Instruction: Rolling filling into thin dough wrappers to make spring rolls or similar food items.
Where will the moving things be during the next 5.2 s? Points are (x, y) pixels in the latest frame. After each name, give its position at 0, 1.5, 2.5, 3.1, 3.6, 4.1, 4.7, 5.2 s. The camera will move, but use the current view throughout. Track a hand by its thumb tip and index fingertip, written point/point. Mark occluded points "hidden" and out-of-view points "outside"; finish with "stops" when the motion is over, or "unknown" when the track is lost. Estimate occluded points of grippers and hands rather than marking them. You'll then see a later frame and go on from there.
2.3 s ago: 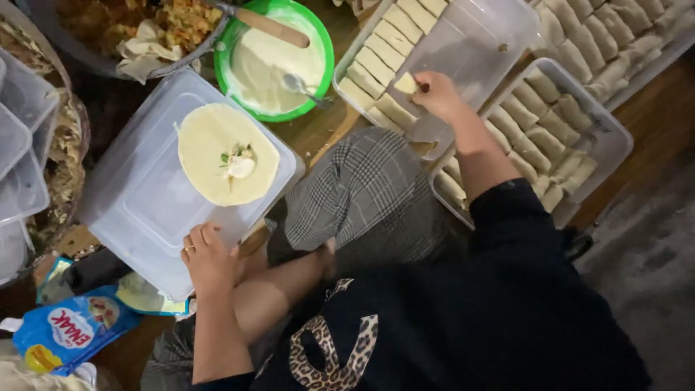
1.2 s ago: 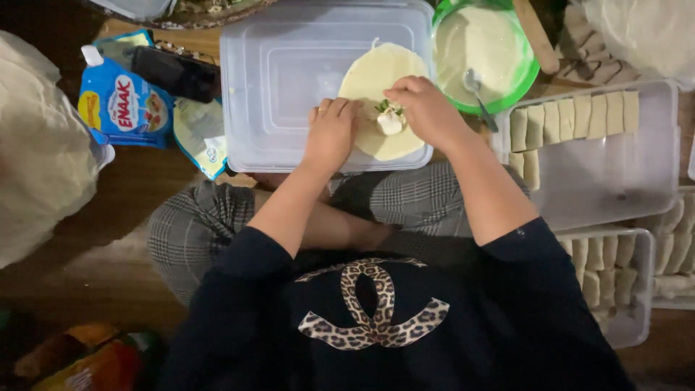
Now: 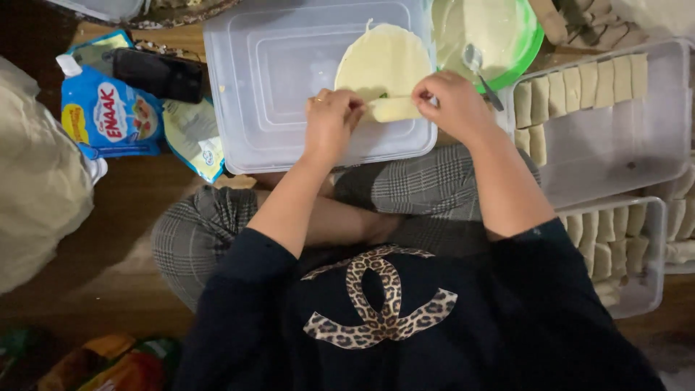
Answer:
filled dough wrapper (spring roll): (386, 81) (394, 73) (385, 67) (385, 70) (385, 69) (384, 60) (385, 41) (389, 30)
left hand: (361, 107)/(360, 108) (380, 136)/(383, 115) (403, 142)/(397, 100) (390, 137)/(386, 90) (381, 114)/(380, 100) (374, 110)/(370, 85) (370, 68)/(370, 42) (363, 25)/(369, 17)
right hand: (418, 102)/(416, 102) (423, 107)/(424, 101) (411, 49)/(417, 53) (409, 39)/(418, 40) (395, 112)/(398, 96) (400, 97)/(399, 85) (397, 69)/(388, 40) (412, 15)/(396, 10)

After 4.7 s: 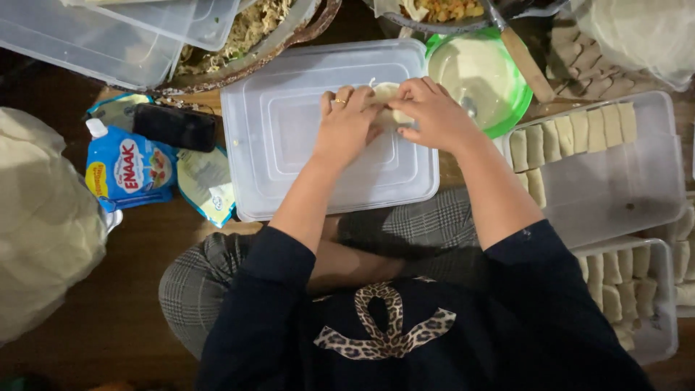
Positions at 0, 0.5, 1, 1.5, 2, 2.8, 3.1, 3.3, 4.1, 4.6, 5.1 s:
filled dough wrapper (spring roll): (389, 103) (394, 89) (410, 115) (472, 228) (608, 229) (598, 205) hidden hidden hidden hidden hidden
left hand: (376, 131)/(376, 109) (369, 94)/(374, 88) (397, 122)/(409, 101) (362, 158)/(442, 152) (504, 259)/(512, 203) (377, 212)/(375, 203) (349, 182)/(350, 172) (275, 150)/(275, 137) outside outside outside
right hand: (401, 132)/(392, 107) (414, 87)/(398, 83) (409, 99)/(409, 85) (444, 251)/(475, 169) (534, 202)/(539, 174) (576, 206)/(592, 206) (559, 191)/(558, 174) (553, 191)/(569, 171) outside outside outside

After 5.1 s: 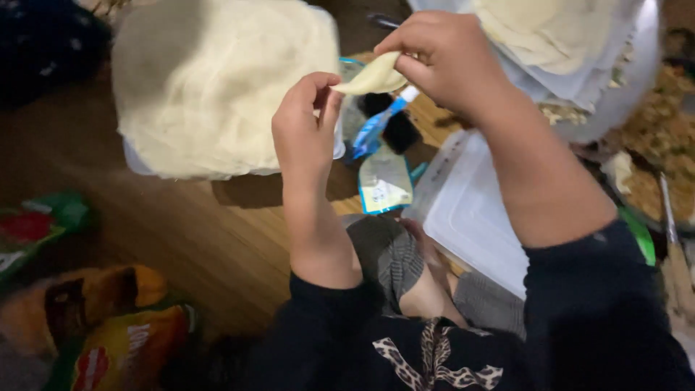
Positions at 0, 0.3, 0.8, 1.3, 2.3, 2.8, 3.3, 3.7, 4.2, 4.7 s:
round dough wrapper: (371, 76) (493, 213) (607, 254) (554, 266) (551, 260) stops
round dough wrapper: hidden hidden hidden hidden hidden (228, 61) (281, 70) (369, 74) (503, 233) (485, 221)
left hand: (333, 94)/(337, 82) (511, 207)/(504, 217) (624, 265)/(619, 263) (504, 300)/(520, 285) (293, 84)/(245, 59) (245, 83)/(223, 68) (257, 86)/(259, 94) (329, 67)/(340, 78) (529, 211)/(508, 221) (456, 250)/(450, 245)
right hand: (401, 58)/(377, 53) (570, 216)/(561, 215) (660, 297)/(659, 296) (555, 331)/(559, 320) (254, 50)/(236, 29) (215, 43)/(202, 36) (293, 56)/(296, 52) (407, 47)/(396, 43) (578, 234)/(575, 254) (490, 282)/(488, 277)

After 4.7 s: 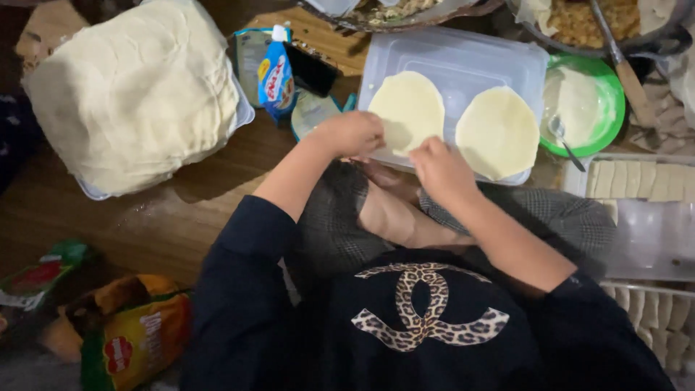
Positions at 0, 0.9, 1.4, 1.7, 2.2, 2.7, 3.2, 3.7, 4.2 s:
round dough wrapper: hidden hidden (156, 98) (188, 98) (320, 135) (481, 36) (444, 76) stops
left hand: (382, 148)/(378, 146) (132, 98)/(103, 84) (124, 112)/(103, 102) (124, 117)/(133, 118) (274, 115)/(266, 125) (477, 26)/(470, 37) (396, 105)/(388, 56) (333, 107)/(334, 103) (380, 68)/(388, 66)
right hand: (413, 161)/(414, 158) (124, 80)/(96, 62) (127, 68)/(122, 70) (148, 72)/(146, 72) (320, 93)/(319, 93) (524, 44)/(519, 47) (667, 158)/(635, 184) (675, 205)/(684, 194) (547, 72)/(552, 67)

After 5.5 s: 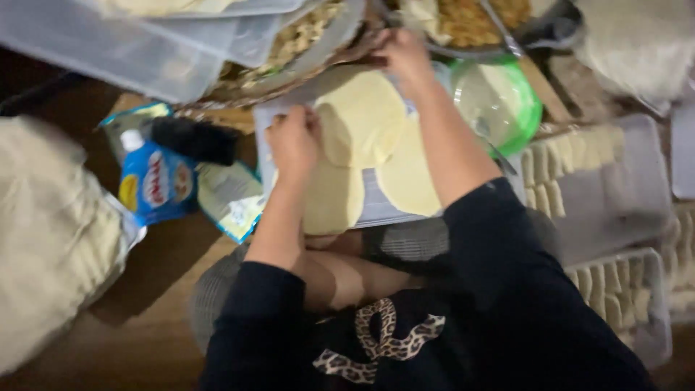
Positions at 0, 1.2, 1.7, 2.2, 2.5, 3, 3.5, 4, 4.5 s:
clump of shredded filling: hidden hidden hidden hidden hidden hidden (292, 42) (303, 36) (361, 111)
left hand: (311, 123)/(310, 118) (314, 148)/(312, 146) (253, 164)/(250, 156) (256, 153)/(247, 140) (265, 156)/(251, 142) (270, 159)/(251, 143) (264, 160)/(249, 144) stops
right hand: (375, 50)/(373, 46) (572, 205)/(569, 197) (566, 164)/(567, 153) (298, 47)/(295, 48) (245, 81)/(270, 55) (251, 71)/(279, 67) (285, 44)/(276, 33) (286, 37)/(281, 28) (356, 118)/(346, 114)

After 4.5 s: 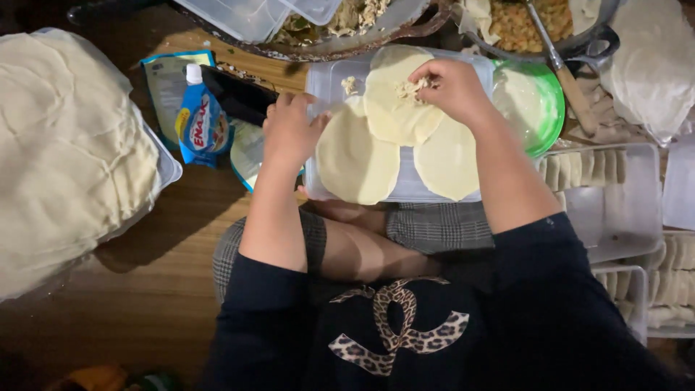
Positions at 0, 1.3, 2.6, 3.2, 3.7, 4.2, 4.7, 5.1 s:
clump of shredded filling: (413, 90) (410, 99) (410, 99) (410, 99) (411, 108) (409, 109) stops
left hand: (325, 112)/(312, 100) (325, 120)/(316, 111) (361, 143)/(354, 135) (395, 117)/(389, 83) (392, 119)/(395, 90) (363, 106)/(363, 96) (350, 158)/(344, 159) (355, 160)/(336, 143)
right hand: (420, 90)/(411, 84) (366, 137)/(358, 127) (474, 155)/(474, 149) (470, 135)/(462, 115) (422, 109)/(418, 97) (404, 119)/(403, 93) (371, 177)/(383, 169) (370, 17)/(367, 24)

